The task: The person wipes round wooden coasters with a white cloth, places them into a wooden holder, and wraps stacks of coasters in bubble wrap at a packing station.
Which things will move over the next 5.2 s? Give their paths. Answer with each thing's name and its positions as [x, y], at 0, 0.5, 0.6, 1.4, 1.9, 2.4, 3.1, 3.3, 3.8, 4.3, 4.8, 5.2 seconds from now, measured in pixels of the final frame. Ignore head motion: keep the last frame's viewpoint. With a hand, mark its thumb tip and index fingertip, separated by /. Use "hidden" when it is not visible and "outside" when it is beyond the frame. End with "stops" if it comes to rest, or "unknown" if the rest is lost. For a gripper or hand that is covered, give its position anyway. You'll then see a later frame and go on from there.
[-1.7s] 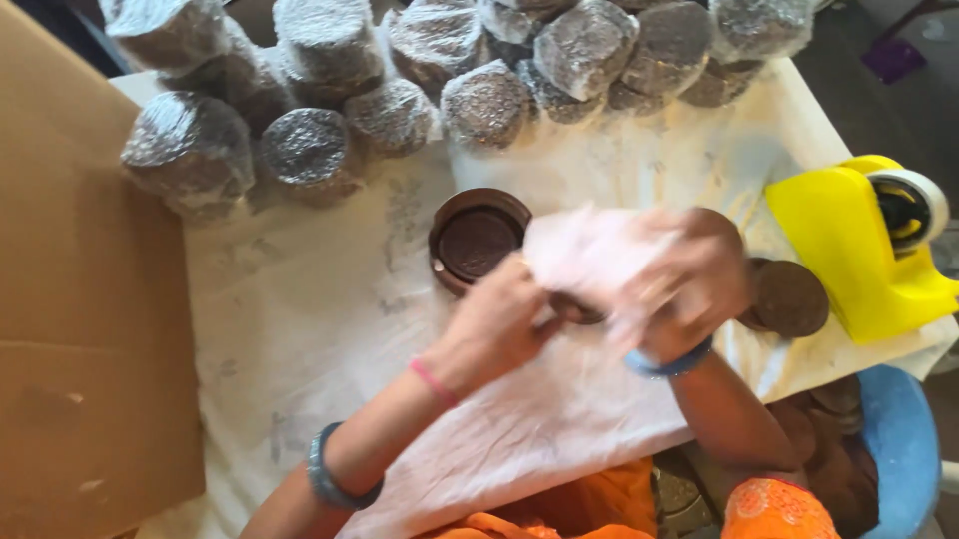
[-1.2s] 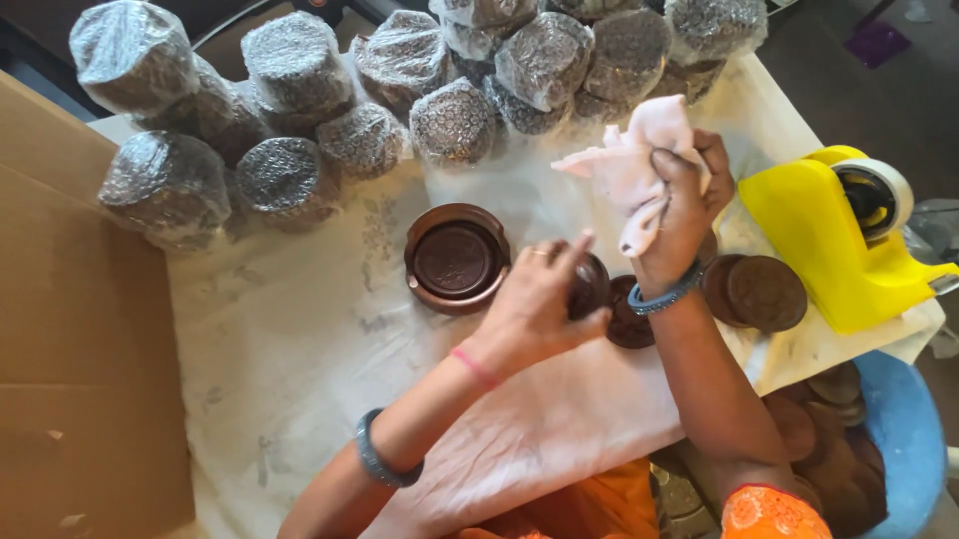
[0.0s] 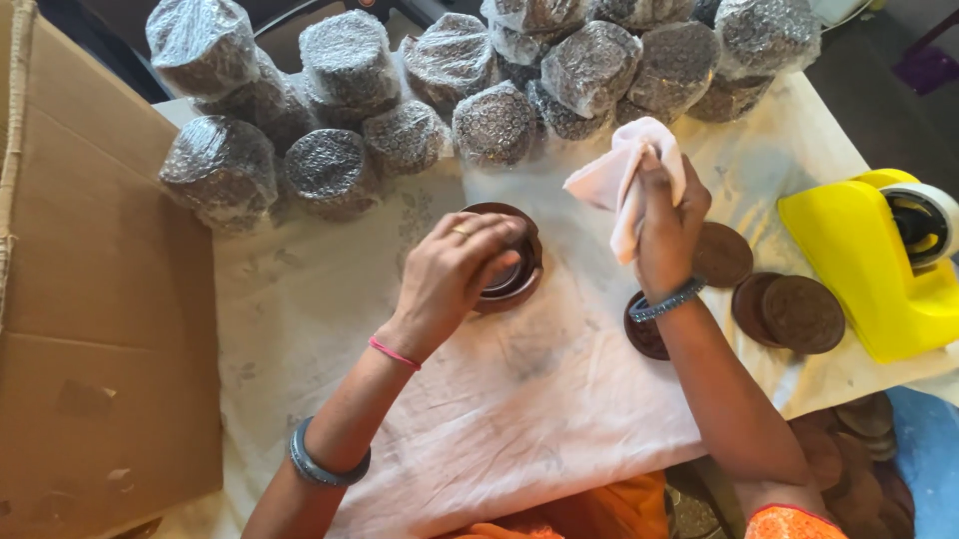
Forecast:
white cloth: [626, 177] [641, 169] [639, 167] [662, 235] [672, 240] stops
brown carved wooden coaster: hidden hidden hidden hidden hidden hidden hidden hidden hidden hidden [847, 430] [804, 420]
left hand: [509, 250]/[507, 224] [469, 251]/[476, 223] [446, 244]/[456, 221] [615, 397]/[641, 331] [604, 382]/[624, 330] [600, 379]/[620, 331] [601, 380]/[619, 332] [598, 379]/[618, 333] [599, 379]/[619, 333] [595, 373]/[616, 331] [588, 374]/[609, 330] [616, 394]/[633, 358]
right hand: [653, 160]/[637, 157] [668, 148]/[656, 153] [660, 149]/[650, 156] [652, 304]/[650, 241] [836, 450]/[841, 430] [836, 493]/[837, 485] [795, 436]/[803, 427] [839, 464]/[850, 461] [828, 465]/[834, 464] [846, 405]/[857, 406] [870, 441]/[880, 435] [831, 445]/[845, 432]

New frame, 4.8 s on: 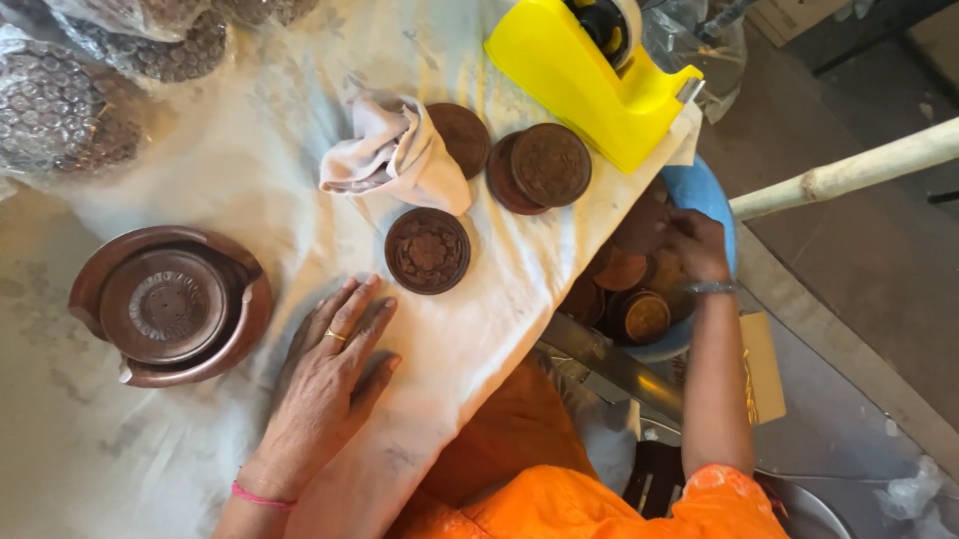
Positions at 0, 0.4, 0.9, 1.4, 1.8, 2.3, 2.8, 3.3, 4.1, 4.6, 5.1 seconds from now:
white cloth: [394, 157] [394, 157] [388, 166] [405, 201] [297, 318] [278, 314] [417, 194] [641, 256] [727, 279] [607, 265] [684, 261]
brown carved wooden coaster: [644, 228] [602, 278] [338, 336] [326, 322] [299, 339] [290, 343] [345, 317] [421, 209] [454, 149] stops
left hand: [393, 363]/[389, 303] [423, 380]/[426, 323] [211, 344]/[310, 276] [185, 341]/[289, 267] [173, 363]/[264, 278] [164, 372]/[243, 288] [254, 339]/[299, 287] [395, 212]/[398, 185] [417, 232]/[410, 196] [400, 232]/[402, 206] [402, 235]/[403, 214]
right hand: [661, 229]/[666, 218] [628, 293]/[633, 277] [424, 257]/[392, 217] [388, 228]/[359, 190] [289, 414]/[239, 391] [276, 397]/[225, 368] [411, 192]/[402, 187] [660, 246]/[662, 228] [737, 247]/[728, 241] [601, 240]/[617, 217] [681, 250]/[690, 253]

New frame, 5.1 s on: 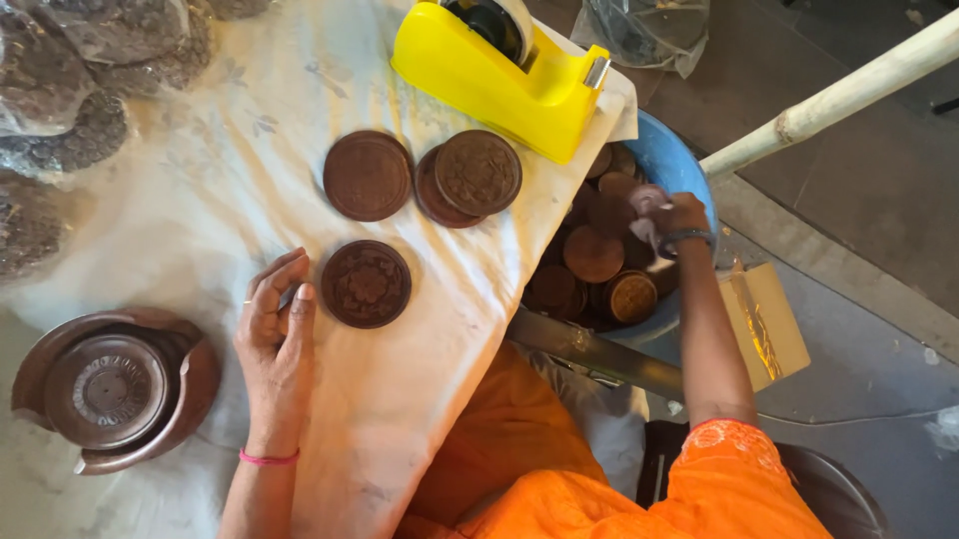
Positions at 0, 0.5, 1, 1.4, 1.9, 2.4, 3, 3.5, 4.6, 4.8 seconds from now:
white cloth: [650, 214] [626, 181] [611, 178] [618, 182] [678, 242] [396, 336] outside outside outside [68, 478]
larger golden-brown carved coaster: hidden hidden hidden hidden [652, 190] [348, 380] [179, 474] outside [35, 521] [73, 520]
left hand: [309, 287]/[308, 264] [296, 288]/[295, 261] [291, 289]/[292, 262] [296, 292]/[297, 265] [304, 289]/[303, 265] [250, 398]/[312, 326] outside outside outside outside
right hand: [642, 205]/[654, 206] [629, 153]/[639, 143] [608, 153]/[621, 138] [601, 162]/[609, 144] [684, 197]/[680, 196] [403, 403]/[383, 389] outside outside outside [100, 464]/[37, 428]

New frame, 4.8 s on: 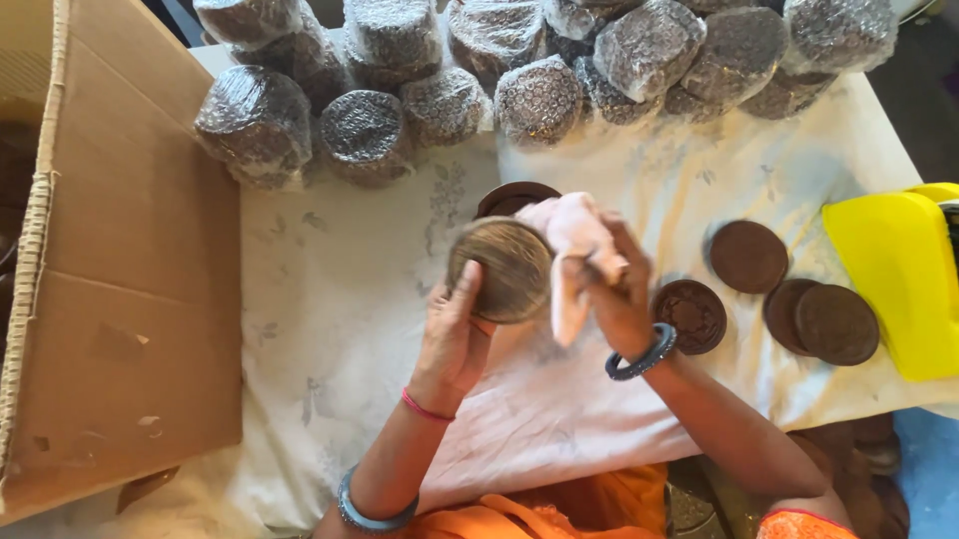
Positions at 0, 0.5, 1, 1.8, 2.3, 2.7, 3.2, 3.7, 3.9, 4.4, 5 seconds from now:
white cloth: [574, 252] [492, 361] [501, 353] [531, 315] [526, 271] [706, 178] [676, 180] [678, 196] [698, 210] stops
larger golden-brown carved coaster: [501, 269] [501, 296] [516, 288] [482, 308] [506, 323] [486, 229] [540, 232] [535, 232] [535, 231] [620, 174] [617, 179]
left hand: [464, 264]/[485, 247] [440, 284]/[494, 227] [447, 288]/[510, 251] [419, 267]/[485, 225] [490, 307]/[514, 246] [476, 201]/[467, 175] [515, 205]/[520, 183] [531, 219]/[509, 184] [494, 204]/[480, 212] [537, 248]/[509, 196] [522, 203]/[504, 190]
right hand: [570, 260]/[577, 220] [477, 379]/[463, 327] [485, 351]/[482, 300] [485, 401]/[475, 353] [520, 286]/[531, 227] [691, 167]/[691, 158] [651, 180]/[663, 160] [636, 214]/[658, 173] [581, 225]/[593, 211] [665, 178]/[680, 172] [660, 179]/[671, 174]

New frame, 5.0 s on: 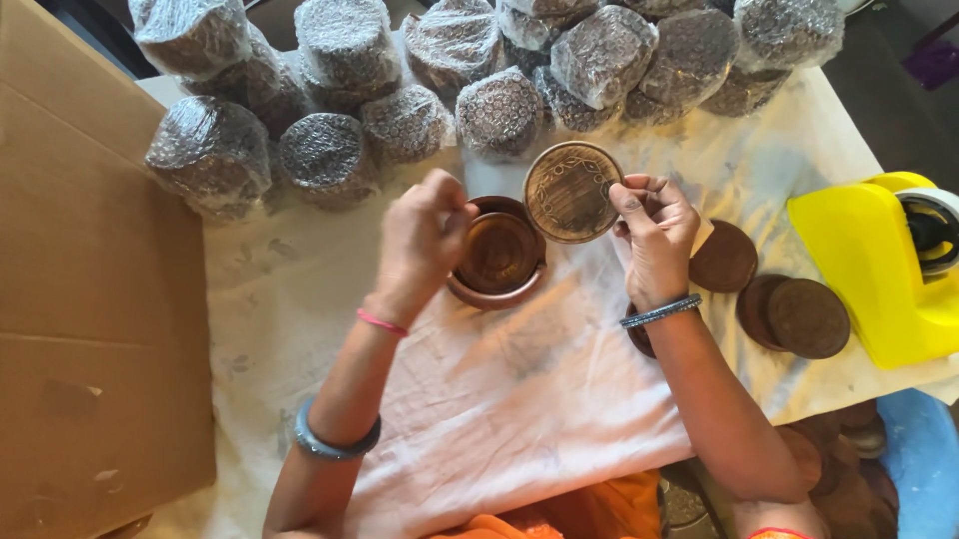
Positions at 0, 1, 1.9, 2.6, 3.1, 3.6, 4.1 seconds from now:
dark wooden coaster with sunburst carving: hidden [370, 170] [668, 317] stops
dark reddish wooden coaster: hidden [484, 246] [484, 246] [496, 260] [496, 254] [374, 185] [383, 210]
larger golden-brown carved coaster: [574, 192] [560, 200] [662, 165] [604, 190] [595, 195] [497, 233] [470, 263]
left hand: [481, 221]/[461, 209] [326, 150]/[321, 144] [563, 255]/[603, 230] [478, 292]/[504, 221] [489, 252]/[473, 236] [374, 195]/[373, 177] [385, 221]/[384, 200]
right hand: [618, 188]/[629, 183] [607, 193]/[617, 188] [717, 168]/[727, 172] [651, 183]/[662, 180] [640, 185]/[651, 182] [535, 216]/[545, 212] [510, 239]/[514, 234]

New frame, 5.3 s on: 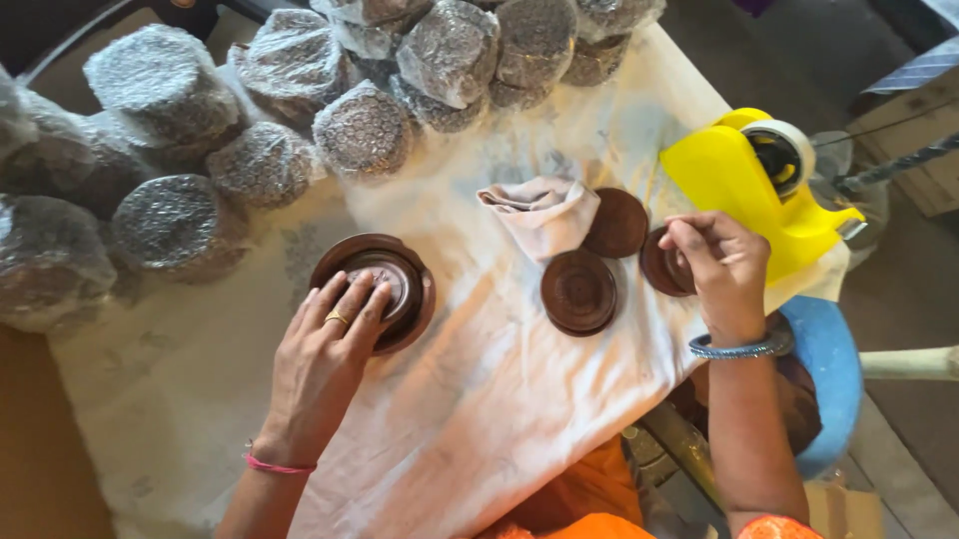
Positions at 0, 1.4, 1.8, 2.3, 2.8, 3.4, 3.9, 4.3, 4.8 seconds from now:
white cloth: [542, 213] [470, 275] [541, 273] [515, 233] [532, 229] stops
dark wooden coaster with sunburst carving: [578, 289] [578, 289] [630, 252] [626, 259] stops
dark reddish wooden coaster: [375, 289] [378, 287] [378, 287] [378, 287] [365, 293] [621, 225] [664, 241] stops
left hand: [367, 329]/[381, 283] [395, 342]/[318, 266] [399, 344]/[329, 270] [397, 359]/[323, 281] [401, 355]/[311, 284] [396, 349]/[346, 275] [400, 341]/[353, 270] [401, 342]/[357, 270] [391, 348]/[345, 276]
right hand: [678, 226]/[671, 225] [489, 291]/[460, 272] [551, 300]/[533, 275] [505, 256]/[506, 214] [363, 328]/[377, 254] [627, 230]/[645, 213] [802, 302]/[801, 299] [732, 332]/[737, 328] [740, 307]/[757, 312]

